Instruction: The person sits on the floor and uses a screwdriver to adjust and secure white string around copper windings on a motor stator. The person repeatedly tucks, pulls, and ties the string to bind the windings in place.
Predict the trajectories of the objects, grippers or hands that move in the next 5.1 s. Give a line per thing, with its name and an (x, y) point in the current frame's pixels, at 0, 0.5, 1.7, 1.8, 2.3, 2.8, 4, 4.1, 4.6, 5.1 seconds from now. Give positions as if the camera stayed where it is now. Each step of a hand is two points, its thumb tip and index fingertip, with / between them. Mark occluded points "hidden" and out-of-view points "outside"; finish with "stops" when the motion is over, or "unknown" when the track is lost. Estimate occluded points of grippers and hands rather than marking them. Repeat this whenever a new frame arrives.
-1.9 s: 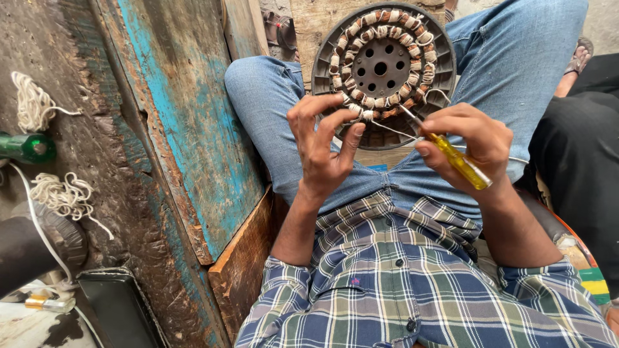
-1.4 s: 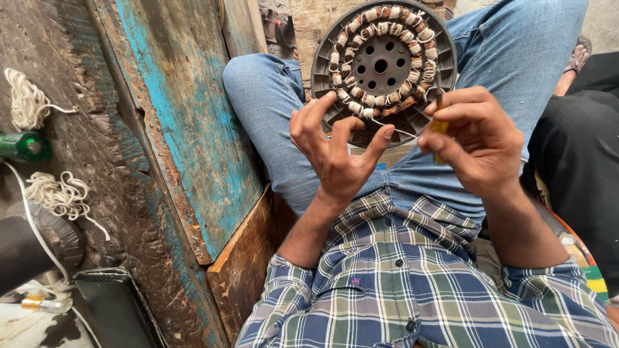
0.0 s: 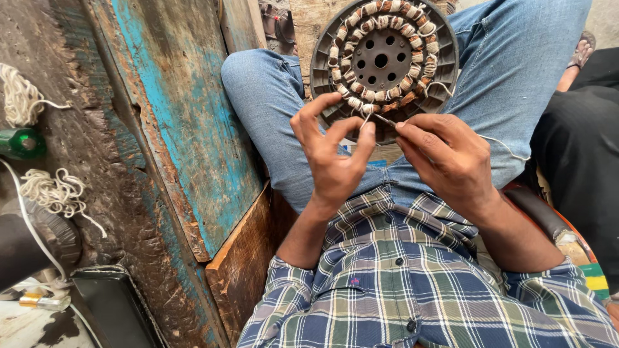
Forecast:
yellow-handled screwdriver: (411, 133) (411, 131) (428, 122) (425, 130) (415, 126) (414, 125) (399, 111) (400, 111) (442, 109) (384, 136)
left hand: (372, 128)/(362, 125) (353, 121)/(348, 111) (373, 122)/(359, 99) (371, 121)/(360, 100) (363, 116)/(359, 98) (368, 117)/(360, 97) (373, 115)/(362, 101) (371, 117)/(363, 106) (357, 124)/(352, 121) (363, 125)/(359, 119)
right hand: (400, 139)/(402, 123) (398, 132)/(398, 118) (410, 122)/(409, 108) (410, 127)/(409, 114) (400, 127)/(396, 112) (401, 127)/(398, 111) (386, 109)/(386, 98) (384, 112)/(385, 96) (413, 109)/(415, 95) (375, 126)/(367, 107)

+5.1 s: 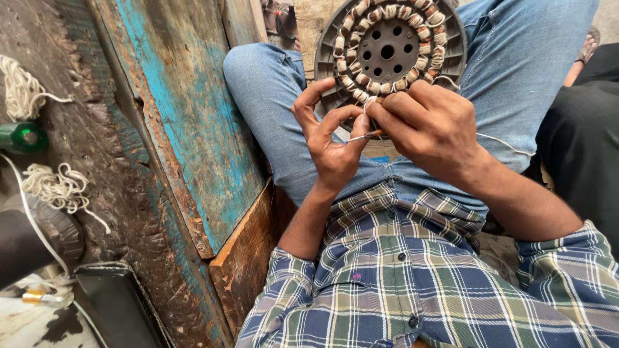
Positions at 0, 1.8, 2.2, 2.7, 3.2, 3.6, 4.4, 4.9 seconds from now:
yellow-handled screwdriver: (389, 131) hidden (418, 134) (429, 144) (412, 163) (460, 198) (457, 146) (455, 111)
white binding string: (369, 108) (444, 103) (380, 111) (381, 110) (388, 123) (407, 156) (481, 165) (422, 164)
left hand: (367, 121)/(362, 114) (371, 121)/(366, 117) (375, 129)/(370, 124) (373, 120)/(368, 112) (385, 127)/(384, 116) (390, 128)/(381, 125) (396, 116)/(377, 122) (381, 164)/(383, 144)

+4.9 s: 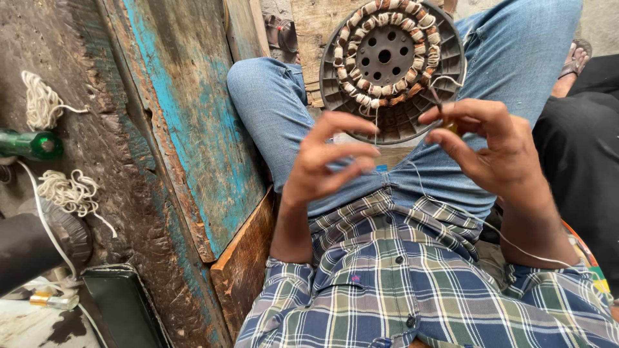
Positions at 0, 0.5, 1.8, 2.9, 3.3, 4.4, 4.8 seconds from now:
yellow-handled screwdriver: (447, 122) (469, 137) (433, 137) (438, 126) (443, 111) (437, 124) (429, 123)
white binding string: (416, 172) (427, 166) (440, 187) (440, 184) (440, 183) (438, 188) (437, 180)
left hand: (377, 172)/(379, 152) (377, 117)/(382, 102) (379, 119)/(368, 105) (372, 110)/(369, 97) (377, 114)/(367, 91) (372, 115)/(360, 113) (373, 114)/(364, 102)
right hand: (433, 137)/(440, 109) (455, 185)/(474, 106) (401, 127)/(406, 115) (403, 118)/(407, 108) (411, 108)/(406, 100) (403, 114)/(404, 105) (393, 120)/(401, 102)

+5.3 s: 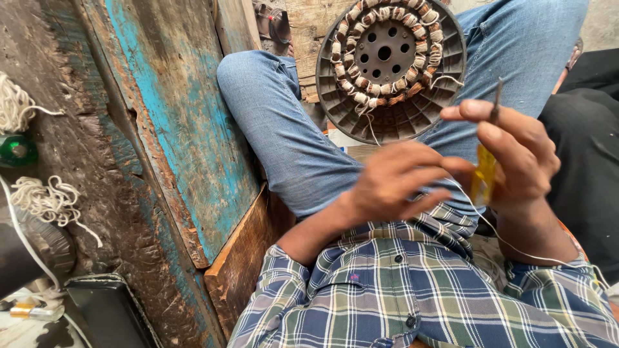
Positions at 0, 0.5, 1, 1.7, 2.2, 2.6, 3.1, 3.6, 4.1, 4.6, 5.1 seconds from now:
yellow-handled screwdriver: (487, 150) (560, 149) (435, 119) (416, 126) (428, 112) (425, 115) (417, 116) (421, 114) (423, 119) (433, 140) (417, 145)
white binding string: (462, 191) (425, 192) (403, 174) (404, 175) (408, 179) stops
left hand: (448, 195)/(445, 173) (387, 147)/(375, 144) (375, 159)/(368, 144) (374, 111)/(371, 84) (372, 110)/(369, 85) (373, 108)/(369, 84) (371, 108)/(368, 84) (372, 109)/(367, 83) (367, 105)/(367, 84) (371, 110)/(363, 92) (371, 110)/(361, 103)
right hand: (444, 167)/(482, 125) (459, 160)/(541, 102) (422, 126)/(437, 91) (396, 124)/(399, 110) (402, 117)/(398, 103) (398, 116)/(402, 105) (401, 117)/(401, 107) (395, 111)/(404, 101) (408, 150)/(414, 101) (412, 138)/(413, 114) (396, 137)/(397, 123)

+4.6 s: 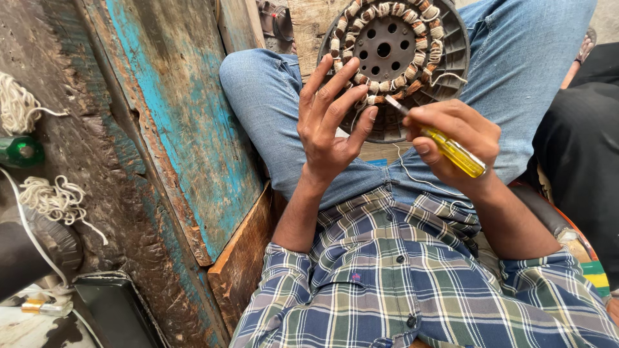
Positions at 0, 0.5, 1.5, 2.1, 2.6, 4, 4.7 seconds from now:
yellow-handled screwdriver: (437, 137) (421, 142) (429, 134) (428, 128) (431, 130) (417, 150) (410, 137)
white binding string: (410, 178) (410, 178) (411, 178) (410, 178) (411, 178) (364, 111) (412, 178)
left hand: (374, 108)/(366, 89) (374, 108)/(363, 101) (372, 108)/(364, 105) (371, 108)/(366, 104) (374, 104)/(368, 99) (381, 143)/(372, 126) (386, 133)/(373, 120)
right hand: (416, 135)/(417, 111) (400, 134)/(401, 120) (402, 133)/(406, 113) (402, 131)/(401, 109) (407, 128)/(414, 116) (402, 155)/(401, 142) (402, 151)/(401, 122)

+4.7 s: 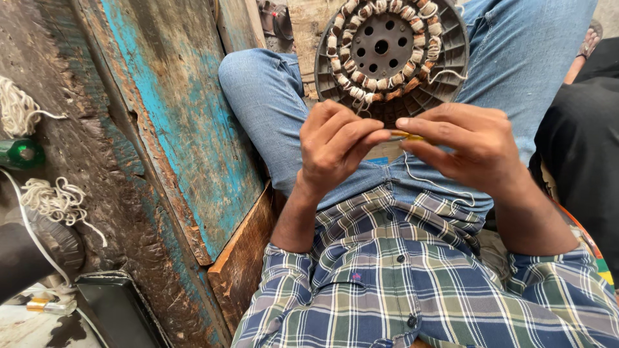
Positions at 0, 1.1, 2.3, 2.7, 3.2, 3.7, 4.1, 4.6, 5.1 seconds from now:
yellow-handled screwdriver: (410, 135) (428, 121) (421, 121) (421, 117) (421, 114) (405, 110) (407, 111) (404, 145) (418, 122)
white binding string: (412, 177) (410, 176) (411, 177) (411, 177) (412, 177) (414, 179) (412, 175) (367, 121) (394, 151)
left hand: (385, 132)/(373, 118) (370, 104)/(364, 88) (378, 109)/(363, 92) (373, 107)/(367, 97) (370, 104)/(358, 99) (368, 106)/(353, 96) (369, 107)/(354, 91) (369, 111)/(364, 98) (369, 133)/(362, 127)
right hand: (403, 150)/(401, 120) (409, 130)/(406, 110) (403, 125)/(403, 106) (406, 124)/(404, 106) (401, 122)/(401, 102) (386, 115)/(392, 98) (391, 115)/(394, 103) (384, 150)/(391, 137) (406, 129)/(406, 110)

